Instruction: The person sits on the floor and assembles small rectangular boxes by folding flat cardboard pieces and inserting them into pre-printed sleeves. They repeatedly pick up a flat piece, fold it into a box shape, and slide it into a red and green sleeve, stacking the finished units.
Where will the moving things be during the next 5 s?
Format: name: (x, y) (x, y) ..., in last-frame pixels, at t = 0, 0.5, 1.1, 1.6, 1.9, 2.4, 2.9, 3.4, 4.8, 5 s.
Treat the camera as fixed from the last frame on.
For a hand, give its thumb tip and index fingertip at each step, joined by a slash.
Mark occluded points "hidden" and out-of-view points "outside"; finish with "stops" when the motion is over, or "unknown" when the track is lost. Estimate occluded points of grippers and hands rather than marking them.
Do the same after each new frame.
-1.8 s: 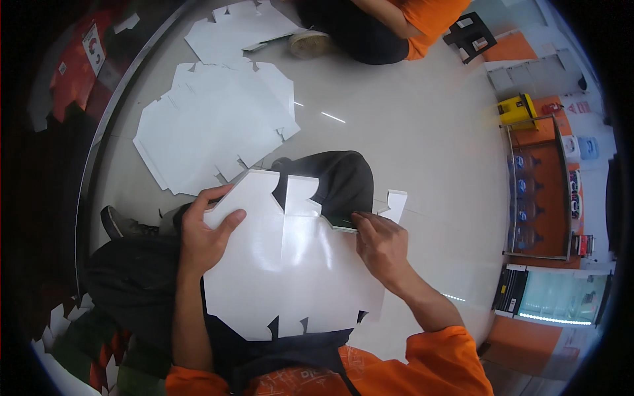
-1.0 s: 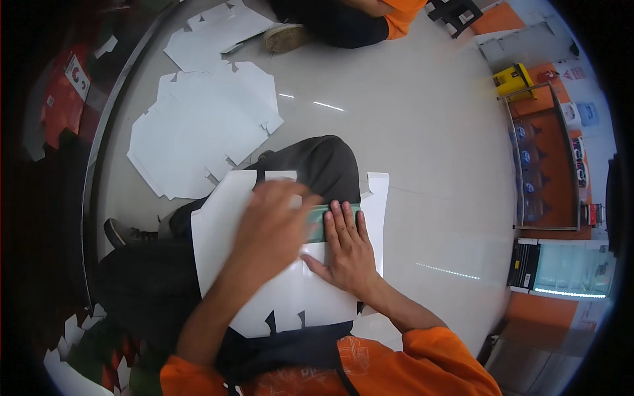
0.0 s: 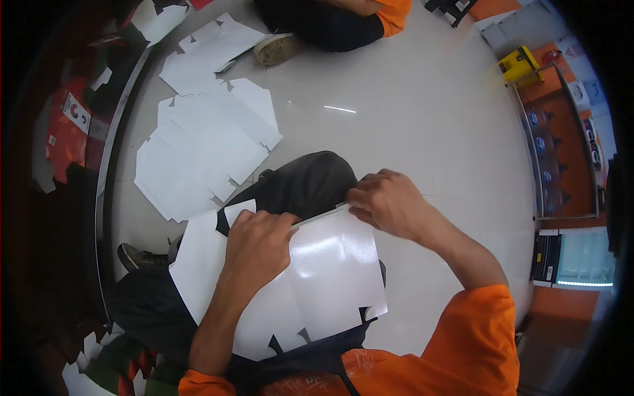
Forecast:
stack of white die-cut box blanks: (292, 277) (292, 281) (282, 284) (285, 289) (288, 296) (288, 297) (269, 263) (266, 262) (254, 254) (254, 254)
left hand: (291, 231)/(291, 226) (288, 234)/(294, 227) (251, 246)/(245, 213) (252, 260)/(256, 246) (257, 257)/(258, 251) (265, 262)/(263, 247) (223, 233)/(226, 216) (220, 223)/(224, 214) (206, 218)/(208, 202) (205, 216)/(205, 203)
right hand: (359, 210)/(359, 200) (347, 251)/(355, 222) (340, 220)/(339, 172) (307, 216)/(304, 212) (306, 218)/(305, 216) (306, 230)/(301, 220) (370, 294)/(357, 285) (369, 284)/(359, 275) (347, 250)/(362, 212) (343, 246)/(364, 205)

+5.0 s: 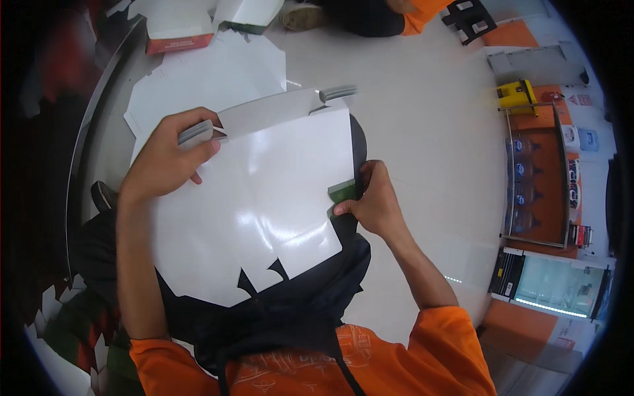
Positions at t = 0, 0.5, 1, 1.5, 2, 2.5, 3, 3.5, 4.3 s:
stack of white die-cut box blanks: (253, 198) (268, 199) (273, 189) (267, 187) (271, 191) (293, 175) (292, 181) (288, 167) (286, 147)
left hand: (216, 143)/(218, 131) (222, 157)/(223, 132) (216, 161)/(218, 140) (217, 159)/(218, 134) (224, 159)/(224, 133) (298, 112)/(311, 82) (297, 111)/(300, 72) (332, 225)/(331, 206) (317, 201)/(312, 154)
right hand: (338, 208)/(363, 172) (358, 224)/(365, 186) (338, 211)/(356, 179) (339, 200)/(358, 183) (335, 260)/(327, 245) (349, 249)/(338, 235) (351, 246)/(340, 231) (348, 230)/(341, 208) (354, 202)/(368, 188)

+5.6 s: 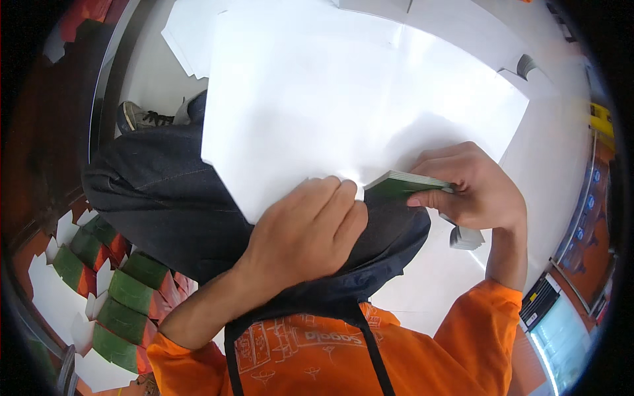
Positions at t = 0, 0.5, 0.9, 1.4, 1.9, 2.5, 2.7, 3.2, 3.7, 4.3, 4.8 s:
stack of white die-cut box blanks: (342, 94) (384, 101) (387, 93) (381, 94) (245, 14) (240, 28) (233, 33) (222, 14) (205, 9) (205, 6) (195, 5)
red, green and white folding box: hidden hidden hidden hidden hidden hidden hidden hidden (195, 1) outside outside
left hand: (350, 212)/(355, 207) (345, 162)/(354, 120) (352, 144)/(349, 100) (239, 76)/(225, 66) (157, 56)/(152, 55) (171, 57)/(157, 54) (162, 52)/(156, 49) (132, 44)/(129, 46) (105, 57)/(123, 39) (172, 55)/(177, 40) (160, 34)/(182, 30)
right hand: (416, 203)/(419, 193) (412, 207)/(409, 190) (409, 206)/(406, 187) (502, 164)/(509, 141) outside (302, 2)/outside (293, 5)/(297, 8) (304, 6)/(309, 7) outside outside outside

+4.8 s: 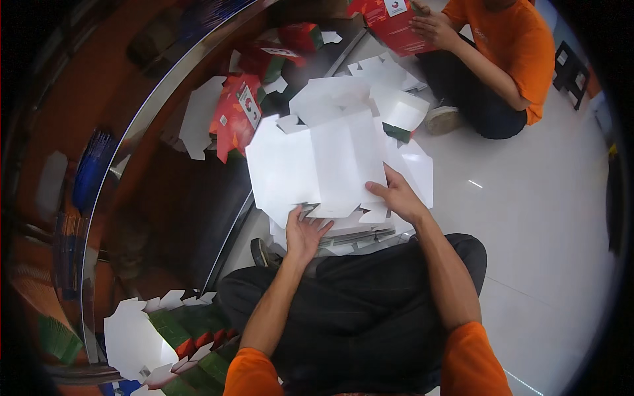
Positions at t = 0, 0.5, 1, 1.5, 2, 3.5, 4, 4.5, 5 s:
stack of white die-cut box blanks: (322, 183) (325, 188) (324, 212) (347, 209) stops
red, green and white folding box: (319, 163) (324, 163) (317, 128) (291, 130) (429, 161) (315, 189) (320, 216) (310, 226) (318, 204)
left hand: (301, 203)/(310, 200) (296, 204)/(300, 194) (284, 211)/(288, 204) (293, 194)/(292, 191) (334, 169)/(332, 158) (306, 225)/(296, 207) (332, 213)/(335, 213) (329, 217)/(337, 216) (303, 167)/(303, 160)
right hand: (366, 186)/(363, 165) (376, 179)/(371, 162) (373, 169)/(372, 157) (369, 175)/(377, 174) (402, 176)/(392, 158) (349, 207)/(350, 199) (348, 212)/(341, 200) (344, 222)/(330, 205) (332, 233)/(318, 211)

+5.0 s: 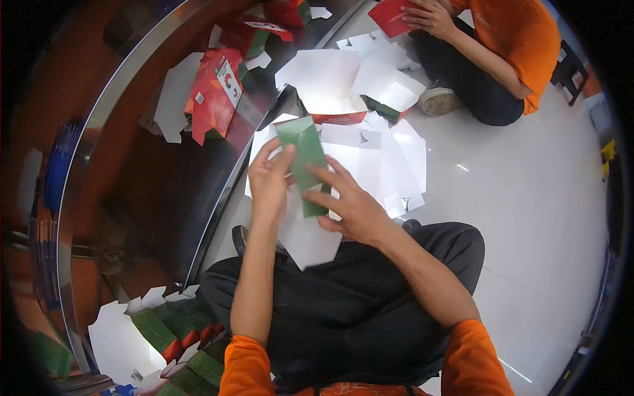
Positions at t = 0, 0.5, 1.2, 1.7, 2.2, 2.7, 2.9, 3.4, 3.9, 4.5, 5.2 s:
red, green and white folding box: (307, 188) (300, 200) (305, 183) (326, 188) (300, 190) (286, 189) (298, 179) (335, 168) (296, 159) (477, 172) (475, 223)
red, green and white folding box: hidden hidden hidden hidden hidden hidden hidden hidden hidden (312, 172) (279, 152)
left hand: (291, 146)/(290, 139) (296, 160)/(292, 157) (310, 171)/(305, 173) (384, 234)/(386, 217) (312, 173)/(314, 163) (325, 182)/(330, 173) (337, 207)/(339, 188) (308, 185)/(306, 161) (308, 185)/(307, 174) (330, 222)/(334, 193) (275, 168)/(279, 163)
right hand: (322, 220)/(308, 195) (324, 211)/(312, 190) (329, 196)/(329, 175) (374, 160)/(369, 133) (343, 197)/(330, 173) (332, 200)/(325, 167) (355, 188)/(350, 161) (347, 177)/(351, 167) (333, 199)/(331, 172) (507, 206)/(504, 179) (399, 180)/(409, 181)

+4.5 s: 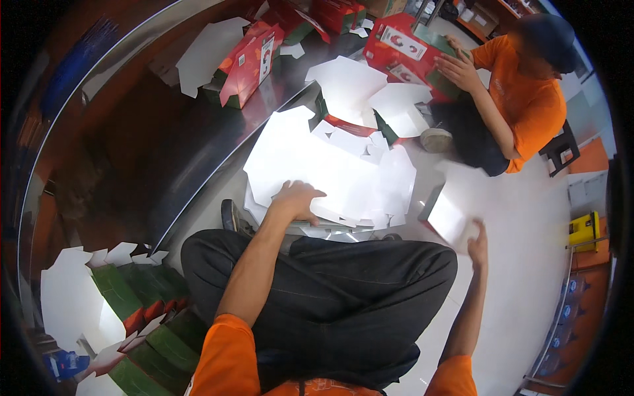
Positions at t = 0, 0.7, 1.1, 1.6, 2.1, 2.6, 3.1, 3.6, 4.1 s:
red, green and white folding box: (454, 208) (455, 243) stops
red, green and white folding box: (312, 168) (306, 137) (204, 111) (181, 138) (273, 178) (316, 188) stops
left hand: (317, 219)/(326, 193) (297, 151)/(303, 148) (155, 143)/(162, 140) (155, 152)/(163, 147) (316, 191)/(320, 181) (332, 189)/(335, 190) (334, 163)/(335, 164) (305, 140)/(306, 137) (308, 141)/(308, 141)
right hand: (473, 242)/(476, 219) (399, 194)/(406, 197) (254, 178)/(263, 172) (255, 178)/(253, 152) (377, 167)/(373, 157) (357, 189)/(355, 181) (339, 203)/(347, 171) (327, 222)/(322, 197) (326, 234)/(318, 213)

